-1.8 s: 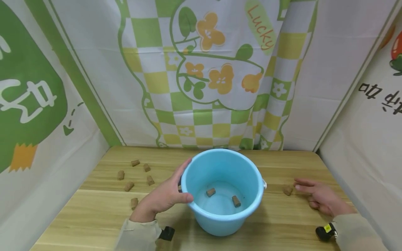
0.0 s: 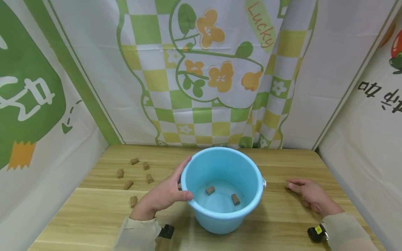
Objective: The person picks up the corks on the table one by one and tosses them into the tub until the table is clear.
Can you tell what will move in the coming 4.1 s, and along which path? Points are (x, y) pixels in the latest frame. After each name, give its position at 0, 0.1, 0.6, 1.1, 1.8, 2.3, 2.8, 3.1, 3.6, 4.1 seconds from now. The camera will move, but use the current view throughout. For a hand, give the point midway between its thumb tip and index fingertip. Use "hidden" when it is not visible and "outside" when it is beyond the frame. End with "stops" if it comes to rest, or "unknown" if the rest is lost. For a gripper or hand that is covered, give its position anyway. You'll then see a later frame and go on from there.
brown cork: (288, 185) (288, 185) (294, 182) (300, 175) (299, 156) (293, 144) (277, 133) (267, 135) (255, 136) (241, 138)
right hand: (279, 181) (279, 181) (289, 176) (295, 170) (295, 153) (287, 140) (270, 131) (258, 133) (246, 134) (234, 137)

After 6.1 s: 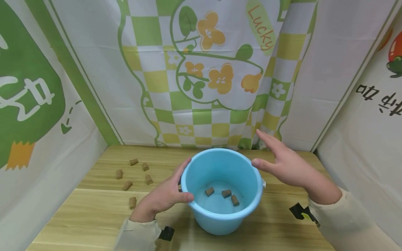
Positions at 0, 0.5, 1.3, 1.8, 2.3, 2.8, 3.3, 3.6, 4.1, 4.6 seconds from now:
light blue plastic bucket: (222, 190) (222, 190) (227, 190) (234, 191) stops
right hand: (247, 145) (252, 162) (247, 175) (254, 176) stops

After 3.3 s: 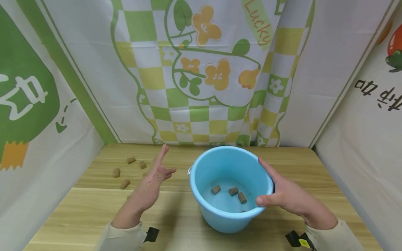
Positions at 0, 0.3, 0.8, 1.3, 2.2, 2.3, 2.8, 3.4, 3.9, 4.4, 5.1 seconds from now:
brown cork: (130, 201) (130, 201) (130, 201) (130, 201) (130, 201) (130, 201) (129, 199) (128, 199) (133, 192) (137, 189) (141, 176)
left hand: (161, 154) (126, 153) (109, 170) (119, 188) (127, 194) (128, 194) (130, 196) (128, 195) (132, 189) (136, 185) (139, 173)

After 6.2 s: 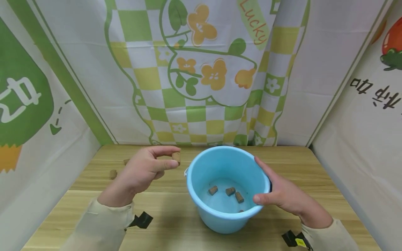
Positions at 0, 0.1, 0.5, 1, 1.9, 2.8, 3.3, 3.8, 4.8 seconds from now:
brown cork: (176, 158) (180, 155) (195, 154) (205, 158) (229, 210) stops
left hand: (175, 156) (179, 155) (194, 153) (204, 157) (201, 148) (135, 146) (100, 161) (105, 182) (120, 180)

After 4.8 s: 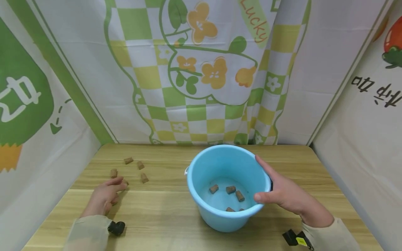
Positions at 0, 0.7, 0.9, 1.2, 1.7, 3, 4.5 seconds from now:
brown cork: (124, 183) (127, 186) (128, 187) (128, 186) (128, 182) (140, 161) (175, 147)
left hand: (121, 179) (123, 183) (123, 184) (123, 184) (125, 180) (137, 159) (171, 145)

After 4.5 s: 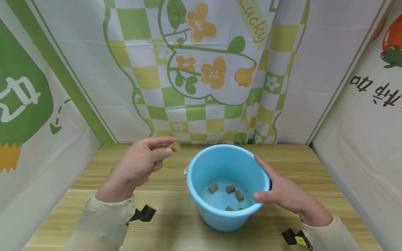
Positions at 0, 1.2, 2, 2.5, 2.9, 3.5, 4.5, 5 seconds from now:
brown cork: (174, 147) (200, 153) (217, 163) (224, 203) stops
left hand: (170, 145) (198, 152) (214, 158) (210, 155) (204, 156) (179, 148) (107, 159) (105, 170)

